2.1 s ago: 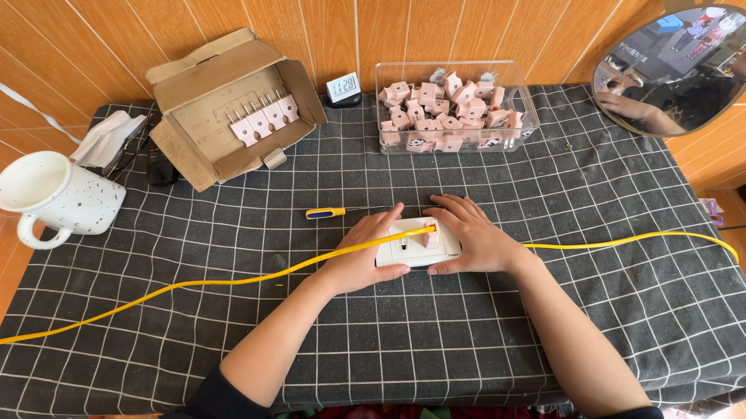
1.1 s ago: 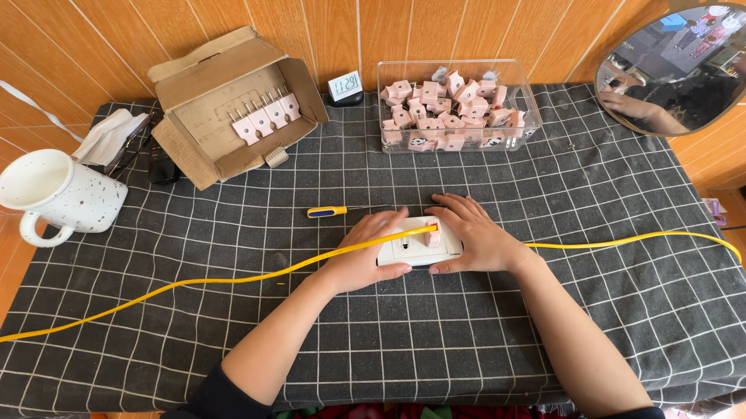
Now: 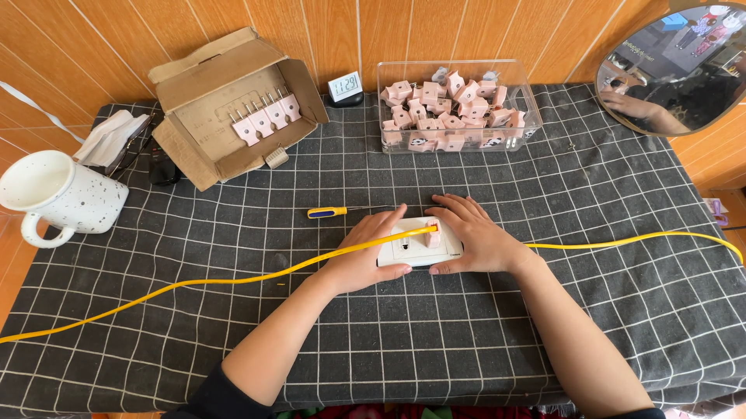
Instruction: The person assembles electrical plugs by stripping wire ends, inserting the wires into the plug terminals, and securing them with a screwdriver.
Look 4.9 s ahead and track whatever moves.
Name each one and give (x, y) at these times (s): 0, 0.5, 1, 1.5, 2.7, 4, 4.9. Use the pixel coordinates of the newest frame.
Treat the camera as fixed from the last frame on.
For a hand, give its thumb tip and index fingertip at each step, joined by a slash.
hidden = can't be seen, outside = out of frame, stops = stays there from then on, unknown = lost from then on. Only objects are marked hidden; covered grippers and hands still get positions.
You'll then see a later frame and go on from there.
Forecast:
white power socket with yellow lead: (418, 243) (418, 243) (418, 243) (418, 243) (418, 243) (419, 246) (548, 176)
yellow plug cable: (214, 282) (214, 282) (214, 282) (214, 282) (214, 282) (213, 278) (198, 255)
pink plug housing half: (434, 234) (434, 234) (434, 234) (434, 234) (434, 234) (430, 237) (404, 206)
pink plug housing half: (431, 236) (431, 236) (431, 236) (431, 236) (431, 236) (427, 239) (402, 205)
left hand: (406, 272)/(406, 204) (406, 273)/(402, 203) (407, 273)/(403, 203) (406, 273)/(403, 204) (406, 274)/(404, 205) (419, 284)/(430, 257) (410, 255)/(404, 207)
right hand: (426, 278)/(428, 214) (426, 280)/(428, 214) (426, 278)/(428, 214) (426, 279)/(428, 215) (426, 280)/(427, 215) (425, 279)/(424, 220) (524, 187)/(575, 194)

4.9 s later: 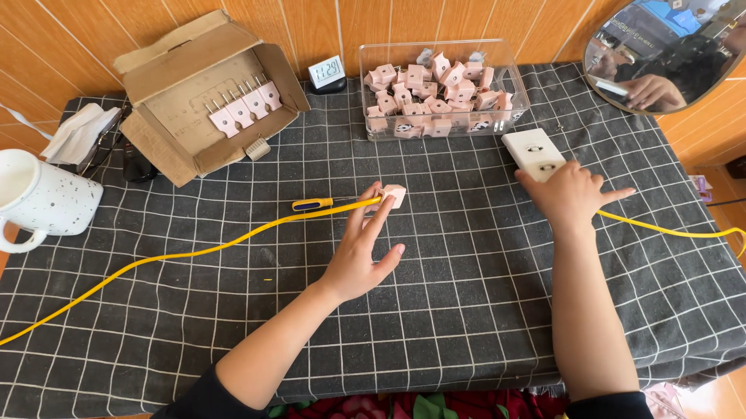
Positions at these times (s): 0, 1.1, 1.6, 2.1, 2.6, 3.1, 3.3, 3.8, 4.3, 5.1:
yellow and blue screwdriver: (322, 203) (324, 204) (346, 207) (355, 214) (355, 222) (362, 216) stops
yellow plug cable: (181, 255) (207, 278) (205, 279) (209, 280) stops
pink plug housing half: (394, 197) (424, 203) (422, 202) (422, 201) (427, 205) (432, 204) (430, 211) stops
pink plug housing half: (392, 196) (420, 201) (419, 201) (420, 200) (421, 204) (427, 203) (425, 210) stops
left hand: (402, 246)/(394, 197) (326, 202)/(326, 176) (351, 210)/(352, 193) (355, 219)/(368, 211) (355, 216)/(364, 211) (363, 213)/(370, 198) (357, 210)/(366, 207) (352, 209)/(362, 205) (361, 217)/(369, 199) (360, 217)/(365, 197)
right hand: (516, 173)/(567, 178) (426, 206)/(410, 198) (425, 200)/(409, 188) (430, 201)/(414, 184) (429, 207)/(427, 189) (431, 211)/(432, 193) (427, 217)/(427, 198) (424, 215)/(426, 199) (421, 217)/(420, 198) (419, 215)/(415, 198)

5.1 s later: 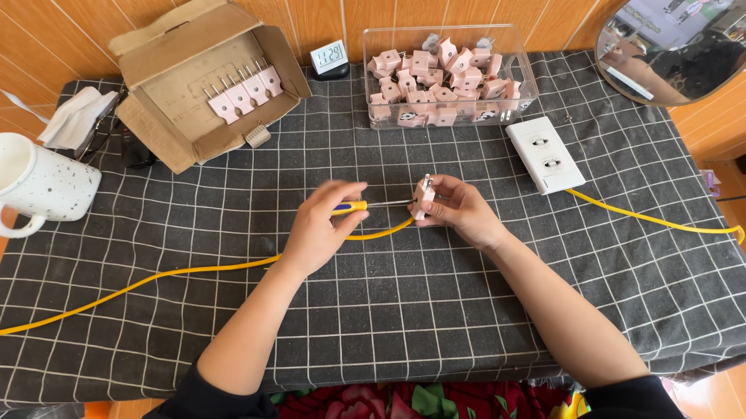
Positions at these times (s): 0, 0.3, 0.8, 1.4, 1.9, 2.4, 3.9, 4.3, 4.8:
yellow and blue screwdriver: (356, 206) (351, 212) (357, 207) (358, 205) (388, 247) (393, 248) (361, 210) stops
pink plug housing half: (425, 200) (422, 203) (427, 201) (425, 204) (429, 216) hidden (483, 181) stops
pink plug housing half: (420, 199) (416, 202) (420, 200) (417, 203) (414, 211) hidden (465, 175) stops
metal plug prong with screw terminal: (429, 180) (425, 183) (430, 181) (430, 183) (429, 194) (431, 200) (434, 193) stops
metal plug prong with screw terminal: (427, 179) (421, 181) (425, 179) (425, 182) (423, 193) (422, 200) (423, 193) stops
left hand: (358, 207)/(364, 187) (356, 203)/(358, 204) (360, 210)/(367, 191) (366, 215)/(364, 201) (388, 255)/(388, 246) (392, 254)/(392, 244) (358, 214)/(376, 212) (363, 214)/(369, 200) (362, 209)/(371, 188)
right hand: (419, 207)/(415, 189) (416, 206)/(411, 188) (418, 203)/(414, 186) (417, 201)/(410, 183) (418, 199)/(404, 198) (464, 174)/(471, 160) (435, 192)/(428, 188) stops

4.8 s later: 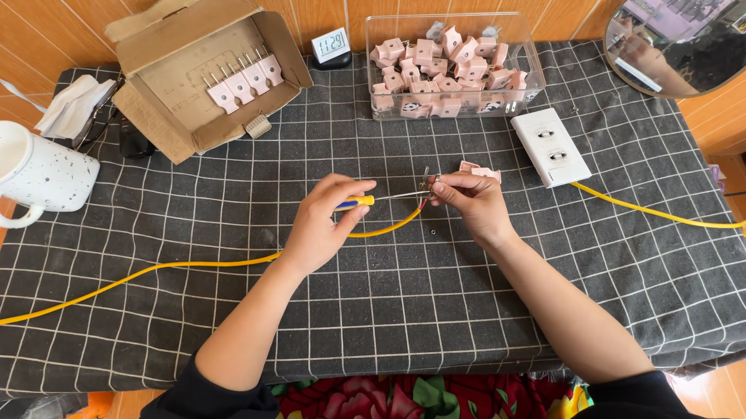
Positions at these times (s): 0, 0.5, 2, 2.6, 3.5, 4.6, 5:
yellow and blue screwdriver: (361, 201) (375, 236) (361, 198) (366, 201) (364, 209) (392, 278) (386, 248)
yellow plug cable: (209, 264) (209, 263) (213, 269) (215, 268) (213, 266) (212, 281) (212, 281)
metal plug prong with screw terminal: (434, 184) (431, 188) (436, 192) (433, 197) (433, 191) (410, 217) (402, 226)
left hand: (364, 202)/(373, 181) (378, 244)/(381, 230) (365, 203)/(373, 192) (365, 206)/(379, 204) (373, 212)/(370, 201) (393, 288)/(394, 281) (394, 238)/(409, 234)
right hand: (437, 186)/(436, 180) (437, 182)/(433, 177) (443, 184)/(442, 182) (437, 190)/(436, 182) (435, 186)/(438, 181) (442, 178)/(440, 178) (408, 231)/(398, 226)

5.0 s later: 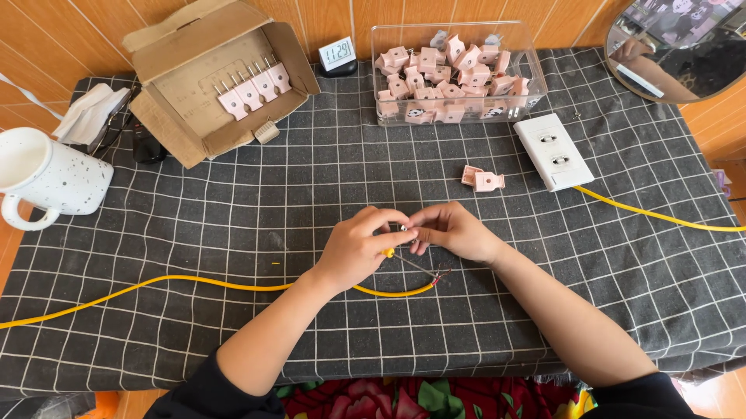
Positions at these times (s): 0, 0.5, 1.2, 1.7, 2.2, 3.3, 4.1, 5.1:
yellow and blue screwdriver: (388, 251) (383, 243) (381, 239) (373, 230) (375, 231) (376, 211) (372, 216) (379, 216)
pink plug housing half: (490, 182) (490, 182) (485, 173) (413, 229) (415, 231) (449, 189) (444, 193) (448, 196)
metal plug prong with screw terminal: (404, 229) (411, 235) (409, 233) (410, 229) (410, 229) (441, 182) (436, 188) (439, 189)
left hand: (397, 241)/(411, 237) (398, 233)/(404, 230) (394, 230)/(402, 228) (397, 226)/(403, 220) (397, 228)/(404, 224) (381, 215)/(381, 198) (370, 207)/(373, 212) (380, 213)/(383, 205)
right hand: (410, 234)/(401, 230) (418, 221)/(403, 216) (471, 178)/(480, 159) (405, 231)/(397, 228) (399, 245)/(396, 239) (438, 193)/(433, 186) (434, 200)/(430, 191) (440, 200)/(439, 190)

